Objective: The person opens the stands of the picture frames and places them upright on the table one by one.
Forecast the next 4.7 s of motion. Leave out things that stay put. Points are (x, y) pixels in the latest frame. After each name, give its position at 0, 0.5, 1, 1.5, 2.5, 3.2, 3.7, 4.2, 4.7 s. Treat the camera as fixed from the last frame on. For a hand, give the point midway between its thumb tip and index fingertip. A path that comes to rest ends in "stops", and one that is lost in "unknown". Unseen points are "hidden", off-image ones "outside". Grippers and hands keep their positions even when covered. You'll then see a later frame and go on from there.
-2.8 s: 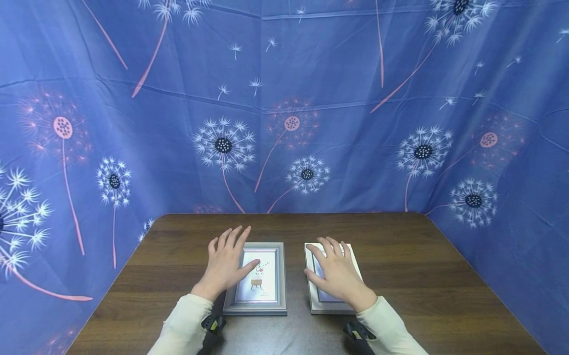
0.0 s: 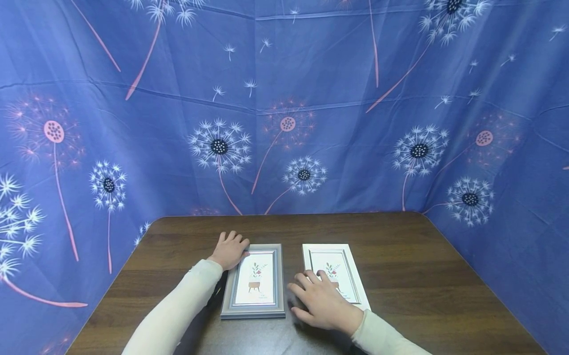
left hand: (253, 252) (253, 251) (252, 247) (250, 244) (249, 241) (247, 241) (246, 246) (249, 252) (254, 251)
right hand: (295, 300) (299, 294) (306, 285) (312, 277) (325, 265) (336, 260) (341, 259) stops

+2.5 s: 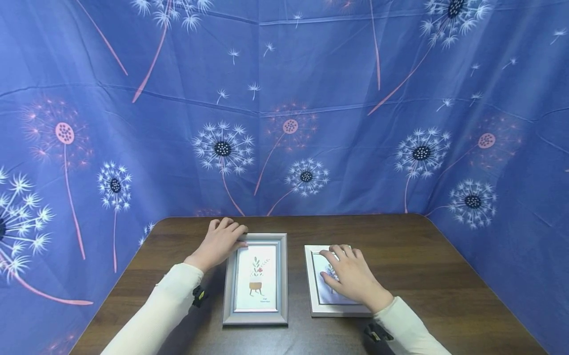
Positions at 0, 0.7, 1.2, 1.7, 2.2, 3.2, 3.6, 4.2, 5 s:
gray picture frame: (256, 278) (257, 278) (257, 279) (260, 281) (262, 280) (269, 270) (271, 267) (274, 265) (281, 264)
left hand: (252, 241) (249, 242) (249, 246) (252, 252) (256, 250) (259, 253) (253, 238) (249, 243) (256, 246)
right hand: (327, 266) (338, 261) (343, 260) (345, 261) (344, 261) (348, 256) (349, 255) (350, 253) (341, 251)

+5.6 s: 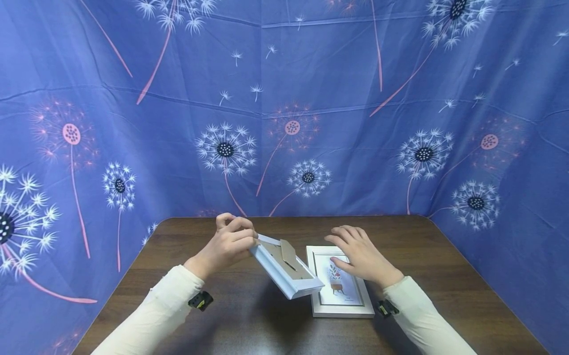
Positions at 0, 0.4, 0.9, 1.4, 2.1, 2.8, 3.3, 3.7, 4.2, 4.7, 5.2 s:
right hand: (335, 250) (329, 250) (320, 251) (311, 252) (303, 250) (302, 251) (302, 251) (302, 251) (304, 251) (304, 250) (305, 247)

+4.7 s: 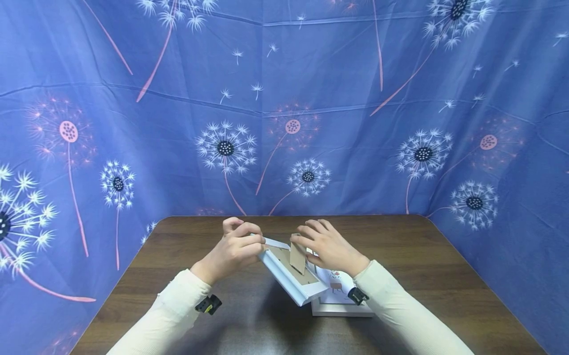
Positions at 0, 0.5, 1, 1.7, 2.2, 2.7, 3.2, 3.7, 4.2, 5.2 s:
gray picture frame: (293, 269) (291, 270) (290, 272) (290, 273) (290, 273) (288, 272) (286, 271) (282, 269) (278, 266) (273, 262)
right hand: (304, 249) (306, 246) (307, 245) (306, 246) (307, 245) (315, 241) (325, 239) (333, 238) (339, 238) (347, 243)

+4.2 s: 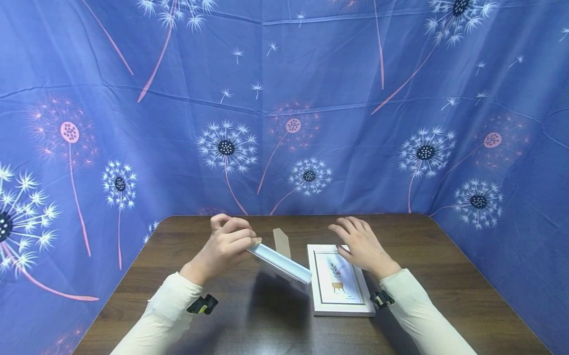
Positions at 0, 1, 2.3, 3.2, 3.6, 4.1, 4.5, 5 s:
gray picture frame: (278, 266) (273, 262) (269, 264) (267, 263) (267, 263) (269, 263) stops
left hand: (263, 248) (261, 245) (260, 240) (259, 234) stops
right hand: (340, 237) (349, 242) (350, 247) (341, 253) (332, 260) (319, 273) (313, 279) (309, 284)

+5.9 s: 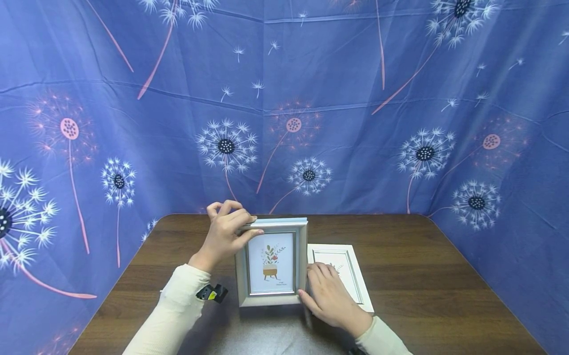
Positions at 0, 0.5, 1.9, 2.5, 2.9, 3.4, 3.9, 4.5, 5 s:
gray picture frame: (271, 262) (268, 260) (250, 242) (240, 242) (234, 244) (231, 248) (228, 251) stops
left hand: (262, 231) (260, 227) (242, 211) (233, 209) (227, 212) (223, 215) (220, 220) stops
right hand: (308, 285) (305, 280) (285, 263) (274, 263) (268, 267) (263, 270) (261, 273) stops

